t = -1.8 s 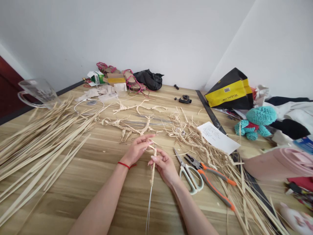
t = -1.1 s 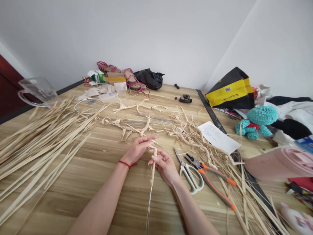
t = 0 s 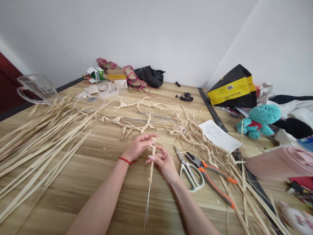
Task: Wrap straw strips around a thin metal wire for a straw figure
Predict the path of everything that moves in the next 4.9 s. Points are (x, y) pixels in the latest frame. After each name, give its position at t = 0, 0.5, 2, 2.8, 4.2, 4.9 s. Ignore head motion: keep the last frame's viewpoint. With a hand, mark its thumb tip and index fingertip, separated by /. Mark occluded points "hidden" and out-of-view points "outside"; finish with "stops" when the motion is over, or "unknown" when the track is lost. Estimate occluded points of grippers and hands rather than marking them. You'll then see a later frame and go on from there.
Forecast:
left hand: (154, 142)/(158, 137) (154, 143)/(159, 139) (160, 146)/(161, 147) (161, 147)/(162, 147) (159, 145)/(162, 146) (158, 145)/(162, 146)
right hand: (151, 157)/(153, 148) (150, 157)/(153, 149) (153, 156)/(158, 154) (162, 150)/(158, 152) (159, 159)/(158, 171) (156, 151)/(156, 156)

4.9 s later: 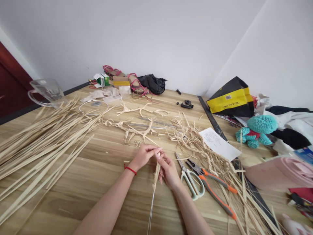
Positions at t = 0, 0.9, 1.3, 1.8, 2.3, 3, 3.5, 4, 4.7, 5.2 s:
straw-wrapped metal wire: (156, 181) (155, 183) (155, 182) (156, 184) (143, 177) (144, 176) (145, 177) stops
left hand: (160, 150)/(164, 152) (161, 150)/(163, 154) (161, 149)/(162, 155) (163, 155)/(161, 158) (156, 150)/(158, 154) (159, 150)/(163, 154) (161, 150)/(163, 153) (161, 151)/(163, 154) (160, 152)/(164, 153) (159, 150)/(166, 147)
right hand: (158, 156)/(158, 161) (161, 160)/(163, 168) (162, 161)/(163, 170) (164, 158)/(162, 167) (162, 158)/(163, 167) (159, 157)/(157, 166) (161, 159)/(161, 168) (161, 160)/(161, 168) (161, 160)/(160, 169) (166, 158)/(165, 169)

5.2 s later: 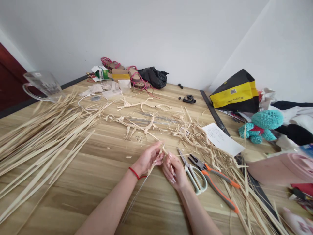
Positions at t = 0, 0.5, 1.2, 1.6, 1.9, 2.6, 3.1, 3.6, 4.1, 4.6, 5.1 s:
straw-wrapped metal wire: (149, 173) (151, 173) (151, 176) (152, 178) (153, 178) (152, 178) (151, 179) (151, 178) stops
left hand: (162, 146)/(169, 142) (166, 153)/(171, 150) (166, 151)/(168, 155) (164, 148)/(168, 151) (163, 149)/(167, 151) (165, 149)/(168, 153) (164, 150)/(167, 148) (164, 150)/(167, 152) (166, 147)/(166, 154) (165, 148)/(166, 154) (165, 149)/(166, 147)
right hand: (170, 154)/(169, 165) (169, 154)/(167, 163) (157, 159)/(157, 162) (156, 159)/(155, 163) (156, 160)/(155, 163) (157, 160)/(154, 162) (158, 159)/(155, 161) (156, 158)/(155, 161) (159, 157)/(160, 159) (160, 156)/(157, 161) (160, 155)/(156, 160)

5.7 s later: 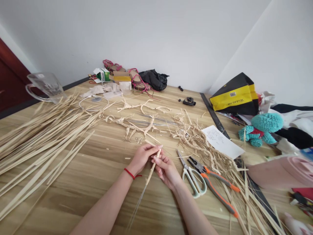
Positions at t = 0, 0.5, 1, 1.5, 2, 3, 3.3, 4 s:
left hand: (161, 148)/(161, 152) (161, 150)/(163, 153) (164, 157)/(164, 165) (163, 157)/(164, 147) (165, 159)/(169, 150) stops
right hand: (155, 160)/(153, 160) (154, 159)/(154, 161) (162, 155)/(159, 154) (172, 151)/(170, 156) (172, 150)/(173, 153) stops

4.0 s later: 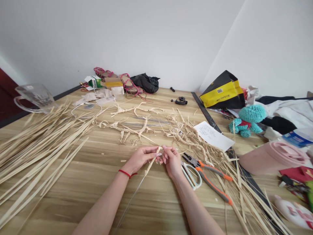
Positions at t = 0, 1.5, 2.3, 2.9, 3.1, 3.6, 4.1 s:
left hand: (159, 156)/(163, 148) (161, 157)/(164, 150) (161, 156)/(163, 152) (161, 156)/(163, 151) (159, 150)/(162, 153) (156, 146)/(157, 153) (156, 147)/(157, 150)
right hand: (165, 147)/(166, 151) (167, 145)/(166, 143) (167, 145)/(158, 145) (164, 146)/(160, 153) (163, 146)/(164, 159) (156, 151)/(160, 141) (153, 154)/(157, 142)

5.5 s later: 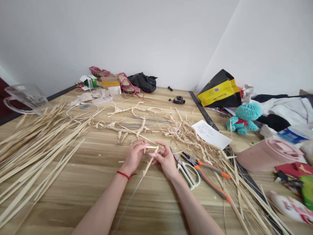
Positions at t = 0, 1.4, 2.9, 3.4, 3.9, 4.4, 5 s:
straw-wrapped metal wire: (145, 172) (151, 176) (155, 176) stops
left hand: (146, 146)/(145, 151) (155, 151)/(149, 161) (156, 151)/(153, 162) (157, 151)/(154, 161) (159, 152)/(157, 163) (160, 154)/(159, 162) (156, 148)/(154, 160)
right hand: (152, 154)/(157, 144) (159, 146)/(154, 145) (159, 148)/(155, 144) (159, 146)/(155, 150) (160, 145)/(156, 149) (160, 147)/(157, 152) (160, 146)/(157, 141)

